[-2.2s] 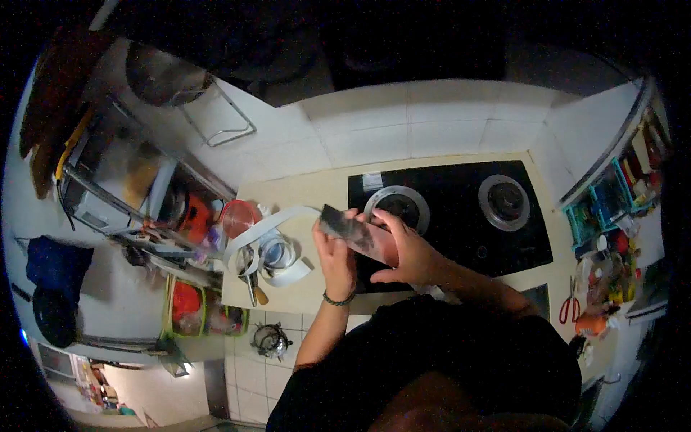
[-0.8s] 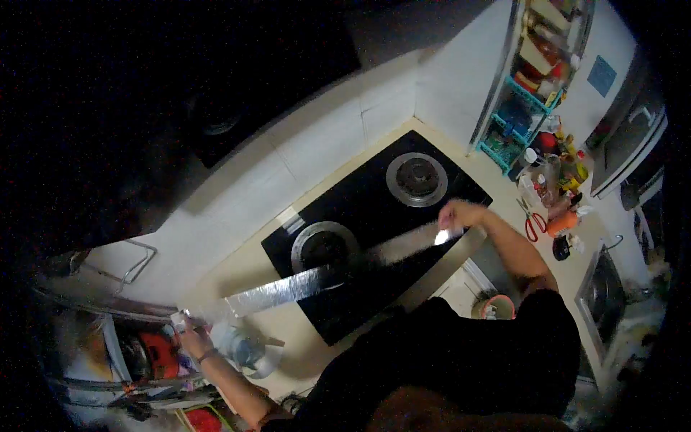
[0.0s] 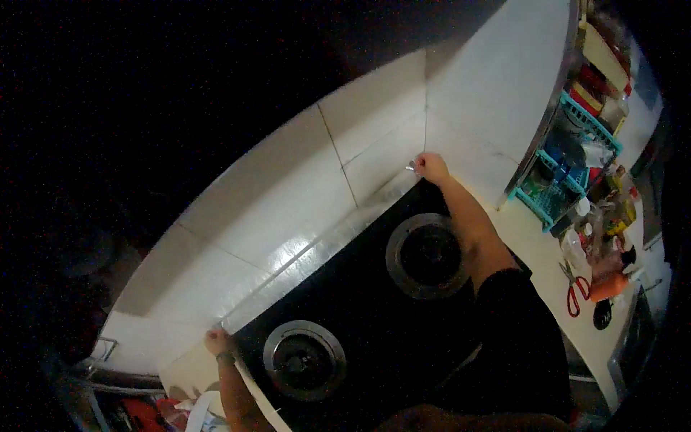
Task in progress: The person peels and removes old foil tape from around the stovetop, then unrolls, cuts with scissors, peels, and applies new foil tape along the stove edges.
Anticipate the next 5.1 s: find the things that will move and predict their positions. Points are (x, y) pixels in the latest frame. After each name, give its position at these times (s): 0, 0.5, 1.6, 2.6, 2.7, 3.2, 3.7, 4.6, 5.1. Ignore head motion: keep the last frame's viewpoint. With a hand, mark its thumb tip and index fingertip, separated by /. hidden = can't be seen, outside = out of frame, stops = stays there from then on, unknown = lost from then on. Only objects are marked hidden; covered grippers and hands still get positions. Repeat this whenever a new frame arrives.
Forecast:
long silver foil tape strip: (315, 251) (329, 246) (331, 254) (329, 254) (329, 254) (331, 250) (321, 259) (281, 288) outside
left hand: (218, 328)/(220, 333) (222, 325)/(221, 330) (226, 333)/(222, 337) (227, 330)/(230, 331) (230, 330)/(230, 330) (246, 325)/(245, 320) (250, 331)/(246, 320) (214, 339)/(217, 341) outside
right hand: (417, 167)/(420, 165) (415, 171)/(418, 170) (422, 170)/(425, 171) (422, 176)/(421, 175) (422, 178)/(420, 176) (413, 189)/(409, 186) (407, 194)/(404, 189) (265, 367)/(263, 357) outside

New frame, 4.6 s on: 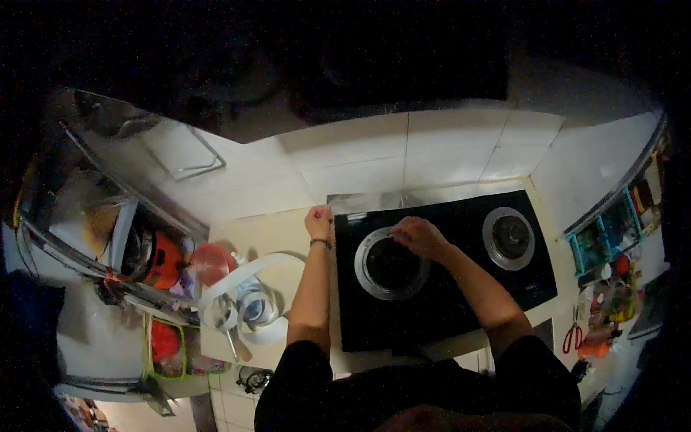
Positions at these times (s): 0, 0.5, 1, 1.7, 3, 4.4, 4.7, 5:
long silver foil tape strip: (416, 198) (461, 276) (457, 262) (455, 266) (445, 259) (444, 258) (443, 259) (454, 266)
left hand: (328, 210)/(328, 213) (350, 291)/(348, 293) (369, 307)/(366, 305) (388, 309)/(386, 300) (387, 308)/(388, 295) (383, 304)/(387, 297) (377, 301)/(380, 298) (377, 300)/(376, 292)
right hand: (397, 239)/(396, 232) (372, 291)/(363, 269) (386, 304)/(385, 299) (397, 302)/(396, 301) (399, 298)/(398, 299) (398, 303)/(396, 294) (393, 319)/(395, 304) (401, 305)/(404, 299)

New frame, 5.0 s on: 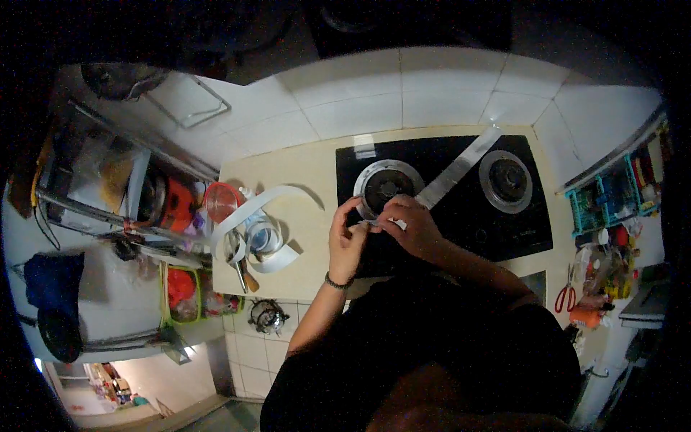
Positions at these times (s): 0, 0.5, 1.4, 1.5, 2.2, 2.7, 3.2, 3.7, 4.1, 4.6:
long silver foil tape strip: (435, 191) (440, 196) (447, 207) (447, 207) (437, 196) stops
right hand: (385, 225)/(387, 218) (384, 219)/(383, 218) (381, 219)/(377, 219) (381, 217)/(378, 218) (377, 212)/(375, 212) (377, 214)/(377, 211) (377, 216)/(378, 213) (372, 218)/(375, 210) (374, 214)/(373, 206) (376, 212)/(374, 206)

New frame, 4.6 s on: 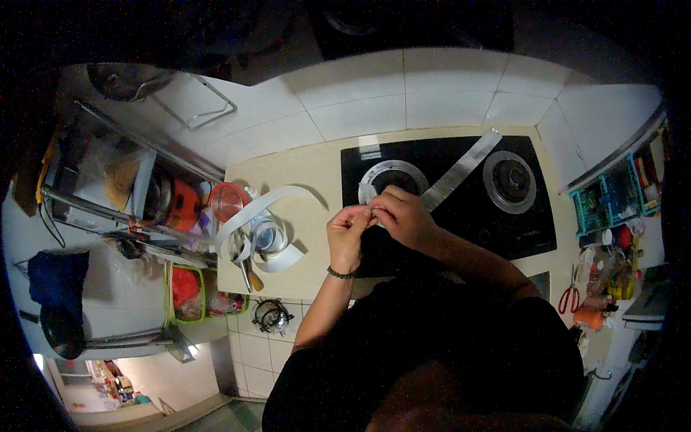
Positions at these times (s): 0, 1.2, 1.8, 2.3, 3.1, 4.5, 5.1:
right hand: (378, 211)/(377, 205) (380, 216)/(378, 211) (381, 217)/(378, 213) (379, 215)/(379, 210) (380, 208)/(378, 198) (381, 203)/(366, 188) (373, 198)/(372, 197)

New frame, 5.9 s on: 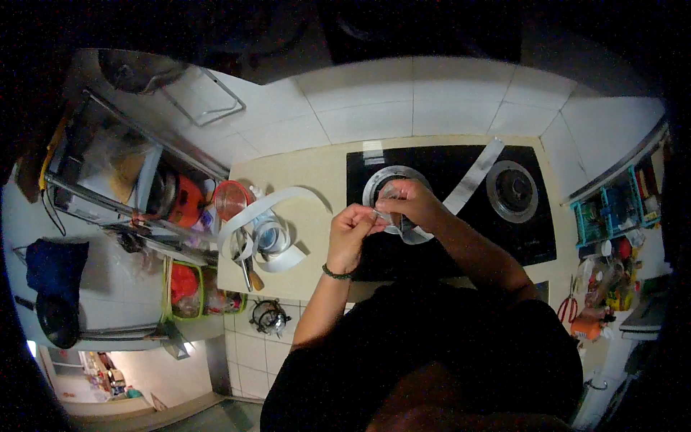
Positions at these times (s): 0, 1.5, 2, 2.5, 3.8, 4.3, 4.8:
long silver foil tape strip: (452, 204) (446, 205) (449, 211) (450, 209) (444, 192) (445, 194) (450, 197)

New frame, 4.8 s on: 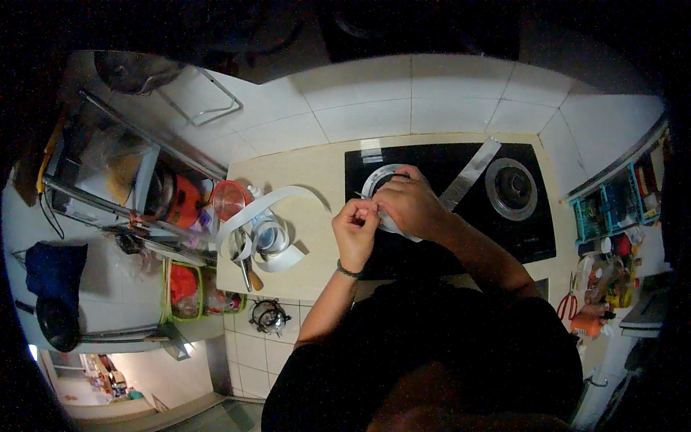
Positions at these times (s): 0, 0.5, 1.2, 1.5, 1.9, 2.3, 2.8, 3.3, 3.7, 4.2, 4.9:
left hand: (374, 206)/(374, 207) (373, 203)/(376, 203) (362, 198)/(364, 195) (369, 199)/(369, 200) (374, 206)/(375, 208) (370, 207)/(377, 205) (370, 208)/(377, 206) (371, 207)/(377, 206) (372, 210)/(377, 209) (370, 213)/(376, 213) (370, 224)/(372, 220)
right hand: (382, 206)/(381, 203) (384, 204)/(383, 202) (390, 185)/(392, 185) (387, 187)/(390, 185) (390, 197)/(390, 191) (385, 211)/(383, 204) (386, 215)/(381, 205) (386, 215)/(383, 204) (388, 216)/(385, 208) (388, 216)/(386, 211) (386, 228)/(384, 221)

